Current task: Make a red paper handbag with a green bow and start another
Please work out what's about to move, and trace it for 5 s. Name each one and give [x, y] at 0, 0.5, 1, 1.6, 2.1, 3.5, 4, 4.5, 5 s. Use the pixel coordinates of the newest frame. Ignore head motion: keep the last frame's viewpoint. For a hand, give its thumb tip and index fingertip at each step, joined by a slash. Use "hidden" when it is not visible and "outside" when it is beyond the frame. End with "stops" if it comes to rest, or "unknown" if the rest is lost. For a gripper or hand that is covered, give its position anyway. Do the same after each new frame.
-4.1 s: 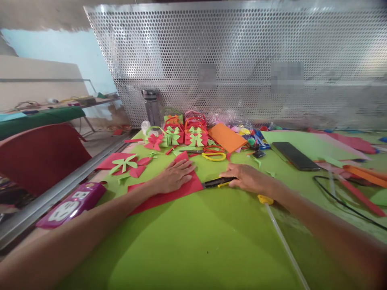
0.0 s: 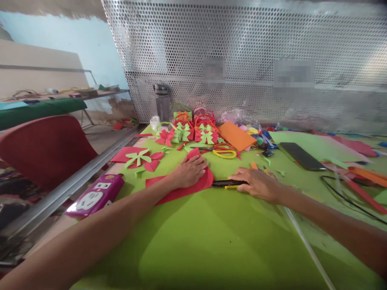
yellow and black utility knife: [231, 184] [228, 183] [227, 182] [229, 183] [227, 184] [224, 185] [222, 186] [225, 182] [226, 182]
right hand: [239, 187]/[230, 184] [238, 186]/[228, 183] [235, 184]/[227, 184] [236, 185]/[227, 184] [236, 185]/[226, 183] [231, 188]/[222, 184] [230, 187]/[220, 183] [233, 182]/[223, 180] [233, 183]/[222, 180]

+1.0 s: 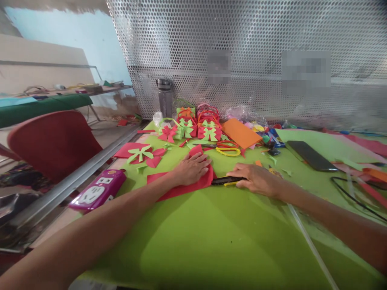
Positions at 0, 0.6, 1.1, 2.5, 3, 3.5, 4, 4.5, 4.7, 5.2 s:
right hand: [238, 183]/[229, 182] [239, 184]/[230, 182] [239, 184]/[229, 182] [234, 186]/[224, 182] [233, 186]/[222, 181] [236, 181]/[225, 179] [236, 181]/[225, 179] [235, 182]/[223, 178] [234, 183]/[222, 179] [232, 186]/[220, 182]

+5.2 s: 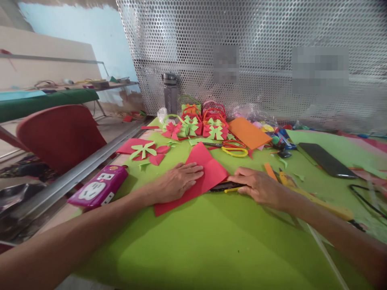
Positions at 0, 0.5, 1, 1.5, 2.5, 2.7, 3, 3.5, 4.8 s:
yellow and black utility knife: [230, 187] [225, 189] [220, 192] [219, 191] [226, 187] [227, 188] [227, 189] [224, 191] [206, 207]
large red paper sheet: [196, 176] [196, 176] [195, 176] [195, 176] [202, 172] stops
right hand: [238, 189]/[226, 183] [234, 191]/[222, 185] [230, 195]/[218, 188] [229, 194]/[217, 188] [236, 188]/[222, 182] [236, 188]/[222, 183] [235, 189]/[222, 184] [235, 192]/[221, 186] [220, 210]/[208, 204]

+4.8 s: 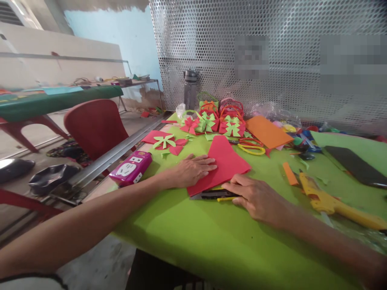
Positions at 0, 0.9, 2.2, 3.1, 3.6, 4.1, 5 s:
yellow and black utility knife: [221, 195] [253, 159] [262, 165] stops
large red paper sheet: [219, 165] [208, 169] [215, 174] [211, 174] [219, 164] [212, 171] [234, 189]
red rectangular paper strip: hidden hidden [197, 182] [220, 139] [233, 113] stops
left hand: [207, 171]/[218, 168] [196, 170]/[193, 157] [201, 167]/[203, 156] unknown
right hand: [235, 199]/[223, 193] [257, 169]/[253, 162] [251, 182]/[240, 182] [246, 183]/[240, 184] [238, 184]/[237, 184] [250, 179]/[239, 175] [254, 167]/[249, 172]

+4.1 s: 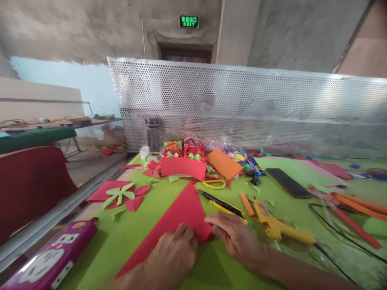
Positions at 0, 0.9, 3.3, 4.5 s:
large red paper sheet: [177, 226] [194, 252] [190, 222] [198, 210]
left hand: [186, 248]/[188, 251] [186, 227]/[179, 241] [155, 182]/[149, 186] unknown
right hand: [213, 228]/[203, 225] [211, 215]/[210, 220] [217, 209]/[218, 211] [221, 204]/[221, 205]

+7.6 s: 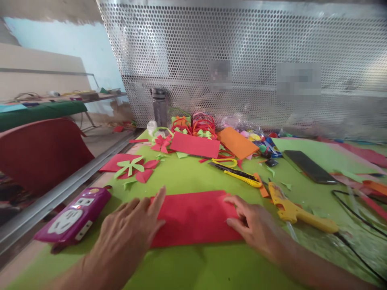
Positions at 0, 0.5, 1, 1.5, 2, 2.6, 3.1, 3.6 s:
large red paper sheet: [191, 218] [184, 220] [186, 223] [185, 218] [184, 218] [183, 214] [183, 214] [194, 230]
left hand: [156, 212]/[165, 190] [218, 266]/[221, 216] [220, 263]/[215, 212] [220, 255]/[216, 208] [202, 265]/[215, 221] [221, 247]/[222, 207] [216, 243]/[218, 219] [220, 241]/[222, 218]
right hand: [231, 219]/[222, 203] [229, 217]/[228, 210] [235, 226]/[234, 229] [232, 222]/[227, 225] [227, 219]/[222, 222] [230, 220]/[224, 221] [231, 217]/[227, 214] [230, 214]/[223, 217]

